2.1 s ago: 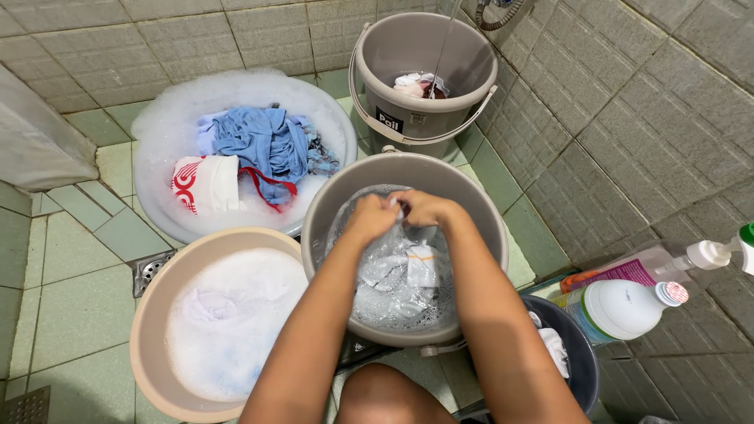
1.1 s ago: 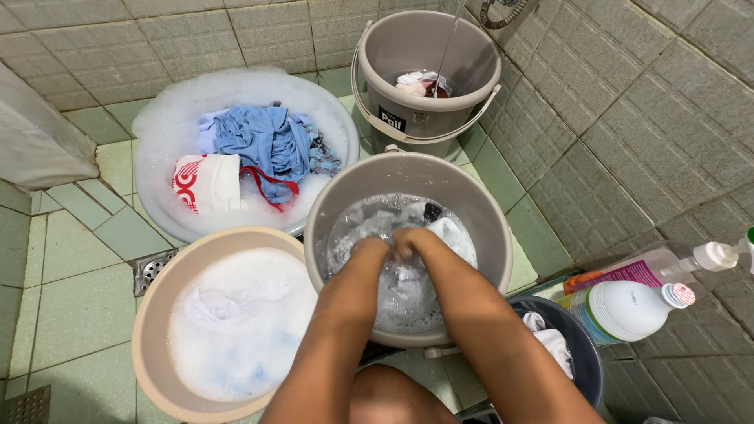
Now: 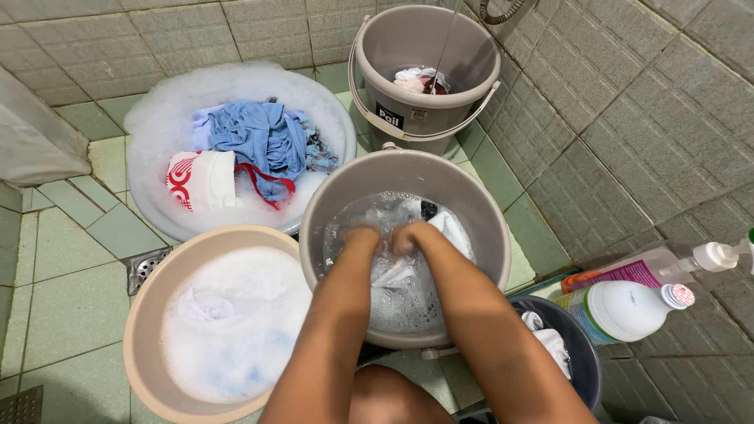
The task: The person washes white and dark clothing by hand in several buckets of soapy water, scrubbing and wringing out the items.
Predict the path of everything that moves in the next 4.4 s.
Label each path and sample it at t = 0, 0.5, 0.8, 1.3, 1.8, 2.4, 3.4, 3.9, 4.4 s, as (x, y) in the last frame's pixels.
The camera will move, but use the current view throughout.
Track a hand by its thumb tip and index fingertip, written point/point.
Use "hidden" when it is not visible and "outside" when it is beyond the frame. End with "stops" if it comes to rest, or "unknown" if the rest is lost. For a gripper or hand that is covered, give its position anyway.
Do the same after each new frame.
small white garment: (394, 269) (393, 246) (393, 253) (403, 189) (397, 195) (392, 187) (385, 191) (391, 178) (447, 67)
left hand: (377, 226)/(366, 232) (375, 244)/(369, 248) (372, 231)/(368, 227) (430, 77)/(441, 91) (378, 163)/(394, 178) (366, 166)/(396, 167) (369, 173)/(375, 176) (355, 162)/(357, 159) (340, 170)/(371, 174)
right hand: (394, 248)/(394, 246) (401, 225)/(406, 228) (393, 216)/(390, 221) (402, 254)/(390, 233) (405, 179)/(397, 166) (410, 154)/(400, 157) (379, 184)/(386, 190) (408, 166)/(397, 155) (503, 114)/(467, 118)

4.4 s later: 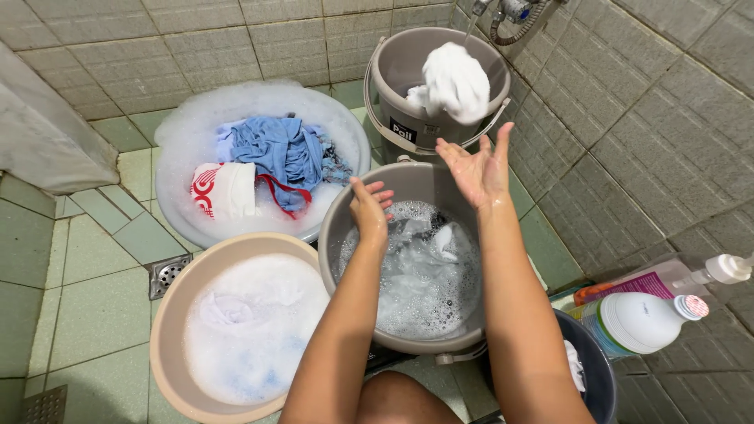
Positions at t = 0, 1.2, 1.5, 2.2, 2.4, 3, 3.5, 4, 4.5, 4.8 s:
small white garment: (456, 82) (437, 98) stops
large pale mint-white garment: (424, 265) (411, 278) (420, 278) (396, 262) (411, 273) (389, 258) (417, 280) (398, 262) (387, 257) (405, 260)
black and white sock: (437, 221) (420, 224) (426, 203) (424, 231) (426, 224) (424, 220) (434, 223) (437, 210) (431, 234) hidden
left hand: (353, 180)/(383, 184) (408, 258)/(404, 244) (380, 213)/(374, 203) (449, 281)/(435, 281) (404, 225)/(392, 217) (424, 337)/(424, 328) (409, 269)/(414, 259) (429, 264)/(423, 233) (400, 280)/(399, 269) (434, 224)/(431, 222)
right hand: (511, 126)/(476, 131) (424, 242)/(425, 225) (426, 208)/(425, 192) (431, 232)/(424, 227) (434, 222)/(430, 214) (429, 226)/(425, 212) (433, 213)/(424, 207) (434, 184)/(433, 183) (439, 251)/(436, 242) (413, 199)/(403, 204)

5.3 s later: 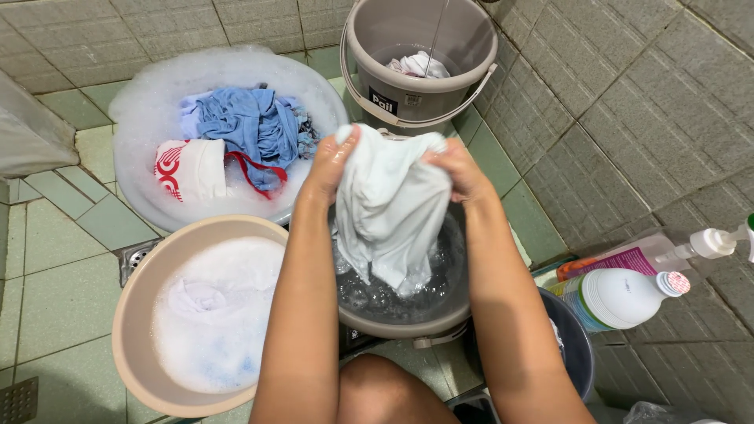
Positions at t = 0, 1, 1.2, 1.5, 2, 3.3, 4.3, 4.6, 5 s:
large pale mint-white garment: (391, 203) (406, 241) (418, 208) (405, 241) (408, 241) (430, 225) (398, 241) (394, 261) (410, 248)
left hand: (360, 133)/(371, 136) (391, 241)/(386, 232) (410, 216)/(409, 209) (399, 266)/(391, 251) (392, 260)/(381, 240) (381, 297)/(374, 267) (378, 236)/(384, 228) (377, 274)/(373, 256) (383, 291)/(372, 253)
right hand: (427, 159)/(415, 152) (389, 206)/(398, 208) (424, 159)/(419, 163) (409, 235)/(418, 232) (396, 216)/(409, 208) (460, 158)/(480, 171) (413, 220)/(408, 213) (401, 247)/(402, 246) (411, 199)/(416, 204)

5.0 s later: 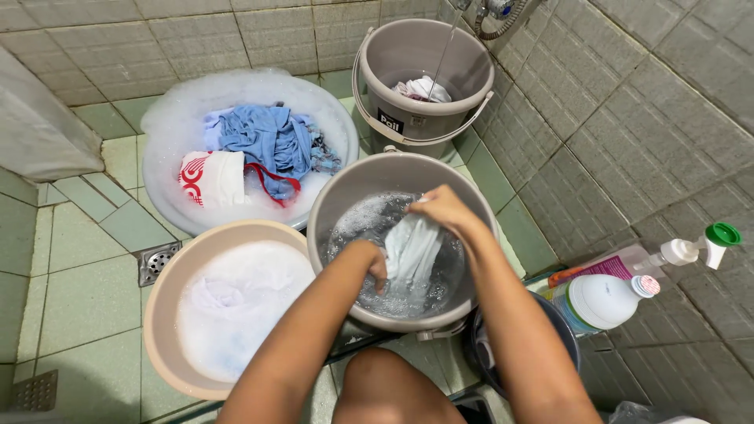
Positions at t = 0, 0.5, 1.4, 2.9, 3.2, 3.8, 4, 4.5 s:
large pale mint-white garment: (410, 253) (449, 144) (438, 218) (412, 212) (415, 225) (406, 201) (402, 194) (421, 58)
left hand: (384, 294)/(374, 260) (428, 270)/(376, 192) (435, 230)/(405, 187) (410, 196)/(407, 177) (429, 205)/(434, 195) (413, 208)/(367, 139) (411, 206)/(377, 162) (387, 40)/(374, 80)
right hand: (411, 208)/(415, 213) outside/(500, 13) (448, 198)/(435, 188) (440, 197)/(415, 192) (420, 197)/(394, 205) (436, 194)/(399, 188) (451, 191)/(412, 180) (478, 185)/(443, 163)

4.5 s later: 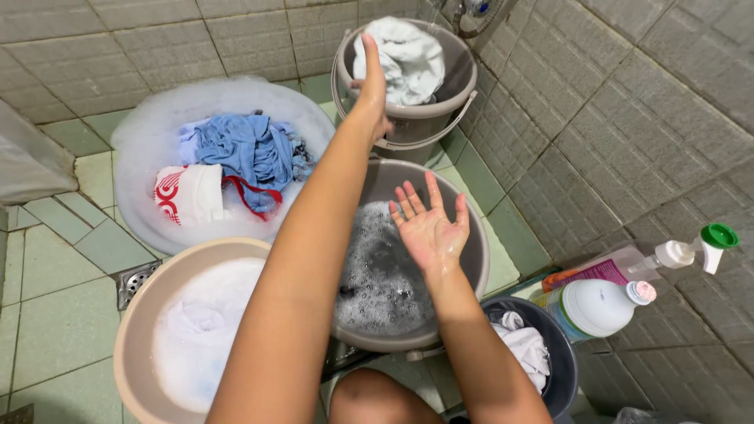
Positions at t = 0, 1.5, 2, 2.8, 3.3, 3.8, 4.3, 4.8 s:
large pale mint-white garment: (403, 61) (401, 86) stops
black and white sock: hidden (394, 233) (391, 254) (397, 252) (391, 241) (385, 246) (382, 230) (390, 198)
left hand: (365, 45)/(356, 86) (392, 242)/(401, 234) (368, 253)/(364, 249) (359, 249)/(356, 229) (396, 243)/(391, 234) (372, 241)/(371, 239) (389, 197)/(376, 203) (373, 217)/(370, 205)
right hand: (464, 192)/(428, 171) (403, 231)/(402, 217) (395, 247)/(401, 245) (396, 250)/(411, 248) (387, 230)/(395, 237) (404, 251)/(408, 250) (414, 196)/(405, 212) (405, 181)/(391, 183)

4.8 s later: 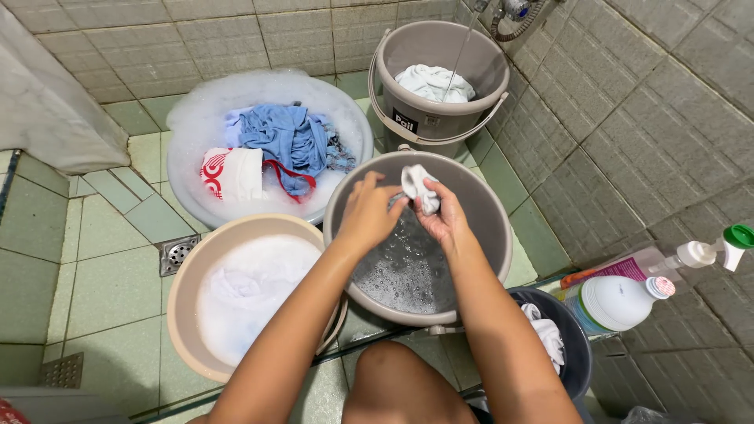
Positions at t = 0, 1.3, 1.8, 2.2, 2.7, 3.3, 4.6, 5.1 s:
black and white sock: (419, 188) (427, 49) (401, 79) stops
lavender-white garment: (239, 285) (239, 285) (239, 285) (258, 288) (266, 280) (124, 297) (178, 283) (285, 288)
left hand: (405, 202)/(403, 191) (272, 271)/(266, 266) (277, 275)/(268, 269) (311, 302)/(306, 287) (294, 274)/(292, 262) (237, 252)/(224, 244) (251, 237)/(242, 215) (303, 294)/(300, 285)
right hand: (434, 173)/(420, 175) (424, 101)/(411, 110) (283, 259)/(258, 278) (237, 273)/(224, 275) (310, 274)/(305, 263) (267, 211)/(281, 208) (264, 216)/(255, 215) (309, 273)/(302, 267)

